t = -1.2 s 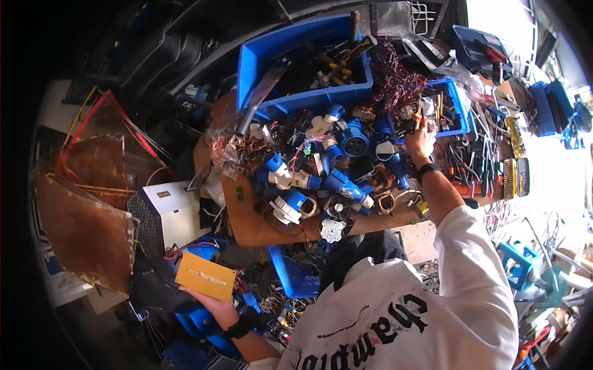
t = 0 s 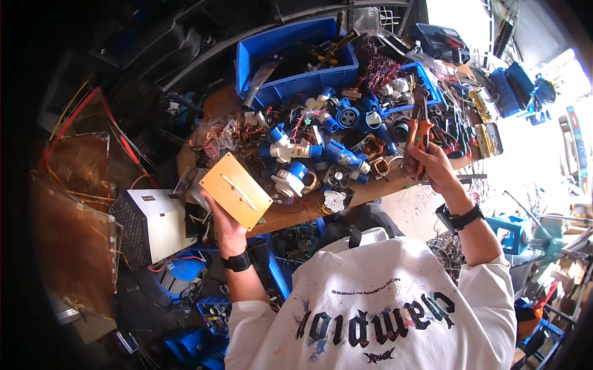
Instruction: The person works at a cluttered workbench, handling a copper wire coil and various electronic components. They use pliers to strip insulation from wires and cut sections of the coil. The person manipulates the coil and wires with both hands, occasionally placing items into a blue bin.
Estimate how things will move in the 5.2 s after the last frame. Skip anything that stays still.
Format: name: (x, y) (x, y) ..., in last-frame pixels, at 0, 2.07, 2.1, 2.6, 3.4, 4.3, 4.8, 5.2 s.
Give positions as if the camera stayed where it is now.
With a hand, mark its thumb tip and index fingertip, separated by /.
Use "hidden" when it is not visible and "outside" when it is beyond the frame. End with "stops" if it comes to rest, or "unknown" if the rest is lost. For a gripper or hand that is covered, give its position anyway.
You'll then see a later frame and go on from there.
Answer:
copper wire toroidal coil: hidden (285, 199) (285, 200) (285, 201) (272, 206) (259, 196) (269, 181) (277, 189)
orange-handled pliers: (419, 137) (439, 163) (439, 164) (440, 164) (430, 164) (390, 143) (383, 148) (368, 147)
yellow board with wired component: (236, 191) (255, 220) stops
blue and white industrial plug: (290, 179) (290, 179) (290, 179) (291, 182) (280, 183) (273, 183) (285, 204) (304, 227)
left hand: (197, 194)/(219, 173) (293, 203)/(273, 195) (296, 202)/(275, 193) (297, 202)/(276, 194) (283, 208)/(262, 197) (269, 204)/(252, 184) (277, 188)/(265, 169) (274, 196)/(269, 187)
right hand: (410, 145)/(415, 155) (426, 176)/(431, 183) (425, 175)/(430, 183) (428, 178)/(434, 185) (417, 177)/(421, 183) (382, 152)/(386, 158) (378, 159)/(382, 158) (357, 154)/(356, 132)

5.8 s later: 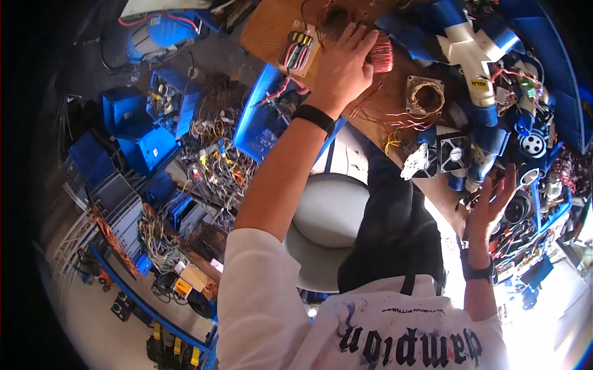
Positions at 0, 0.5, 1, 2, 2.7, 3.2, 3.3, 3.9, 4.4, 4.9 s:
left hand: (366, 60)/(375, 32) (369, 72)/(375, 32) (382, 77)/(381, 40) unknown
right hand: (488, 178)/(514, 165) (479, 167)/(506, 147) (475, 194)/(494, 173) (476, 137)/(493, 124) (509, 177)/(496, 156) unknown

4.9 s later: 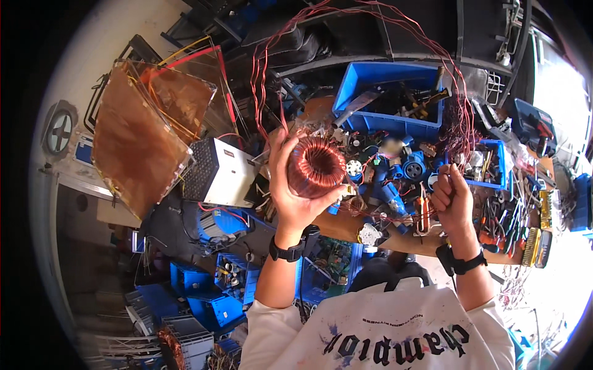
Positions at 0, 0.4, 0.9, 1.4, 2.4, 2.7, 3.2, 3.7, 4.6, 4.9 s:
copper wire toroidal coil: (316, 166) (301, 152) (274, 157) (270, 186) (295, 160) (303, 160) (279, 185) (291, 206) (313, 179) (339, 166)
left hand: (344, 186)/(295, 139) (325, 168)/(286, 124) (272, 181)/(272, 132) (291, 204)/(263, 158) (315, 175)/(281, 132) (323, 176)/(292, 135) (293, 202)/(276, 159) (295, 223)/(297, 184) (321, 195)/(323, 155) (340, 183)/(343, 140)
right hand: (455, 166)/(443, 170) (449, 155)/(435, 163) (470, 115)/(463, 117) (494, 105)/(490, 102) (420, 136)/(417, 132) (424, 124)/(413, 129) (486, 110)/(488, 107) (512, 121)/(513, 116) (433, 147)/(446, 126) (347, 167)/(355, 144)

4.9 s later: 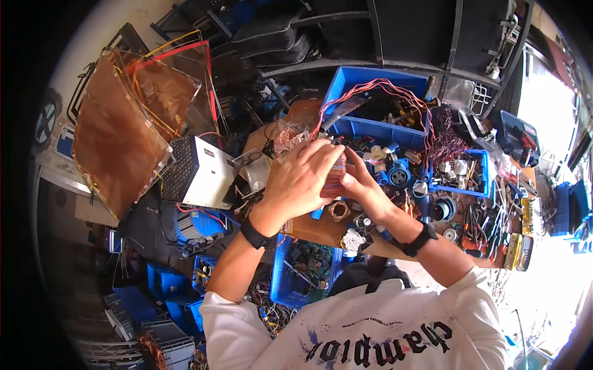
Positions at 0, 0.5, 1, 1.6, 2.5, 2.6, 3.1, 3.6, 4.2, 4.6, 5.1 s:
copper wire toroidal coil: (333, 173) (356, 167) (360, 164) (352, 175) (333, 177) (334, 177) (333, 176) (339, 177) (338, 177) (343, 178) (357, 177)
left hand: (333, 191)/(340, 147) (337, 191)/(325, 168) (352, 196)/(344, 181) (349, 179)/(355, 167) (336, 184)/(325, 165) (337, 184)/(325, 165) (340, 181)/(328, 164) (349, 183)/(335, 168) (342, 181)/(335, 167) (346, 183)/(335, 165) (371, 185)/(340, 158)
right hand: (342, 175)/(347, 151) (373, 161)/(355, 143) (393, 155)/(356, 143) (376, 189)/(362, 143) (368, 180)/(364, 156) (371, 178)/(370, 164) (356, 174)/(358, 171) (353, 181)/(362, 180) (360, 182)/(368, 177) (364, 188)/(364, 172) (345, 159)/(340, 154)

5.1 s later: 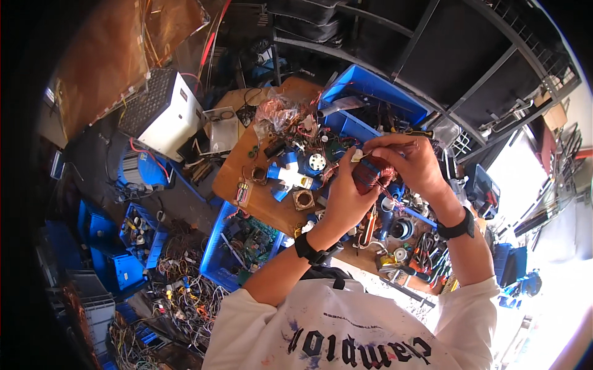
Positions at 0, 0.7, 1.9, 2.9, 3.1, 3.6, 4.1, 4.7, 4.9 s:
copper wire toroidal coil: (372, 174) (369, 162) (358, 179) (350, 167) (349, 167) (351, 170) (358, 175) (363, 168) (362, 171)
left hand: (377, 187)/(356, 149) (343, 163)/(374, 169) (377, 194)/(372, 171) (383, 191)/(347, 152) (381, 189)/(345, 150) (377, 193)/(341, 150) (386, 201)/(342, 149) (375, 170)/(351, 155) (373, 171)/(353, 160)
right hand: (376, 153)/(370, 147) (384, 131)/(378, 130) (368, 144)/(368, 148) (396, 102)/(390, 144) (379, 106)/(382, 147) (430, 107)/(418, 140) (446, 115)/(441, 146) (409, 98)/(401, 115) (403, 95)/(394, 114)

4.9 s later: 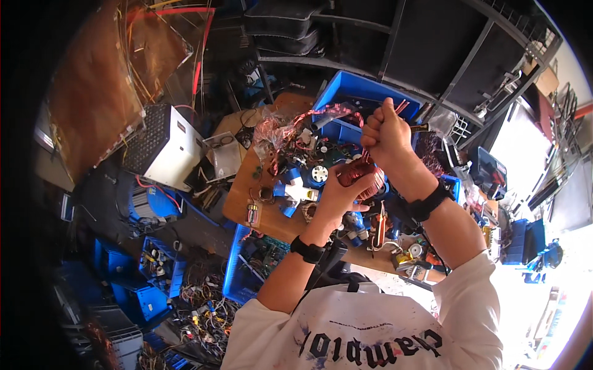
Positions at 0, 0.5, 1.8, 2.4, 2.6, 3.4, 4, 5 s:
copper wire toroidal coil: (360, 179) (346, 166) (341, 188) (325, 186) (322, 188) (323, 183) (327, 160) (284, 154)
left hand: (370, 177)/(352, 168) (367, 175)/(351, 161) (341, 185)/(346, 171) (311, 182)/(328, 162) (297, 181)/(323, 162) (332, 184)/(329, 168) (311, 147)/(324, 146) (244, 138)/(267, 129)
right hand: (388, 97)/(382, 118) (317, 88)/(317, 112) (373, 208)/(372, 204) (375, 210)/(376, 214) (381, 215)/(378, 220) (366, 198)/(376, 192) (381, 189)/(386, 181) (365, 151)/(366, 142)

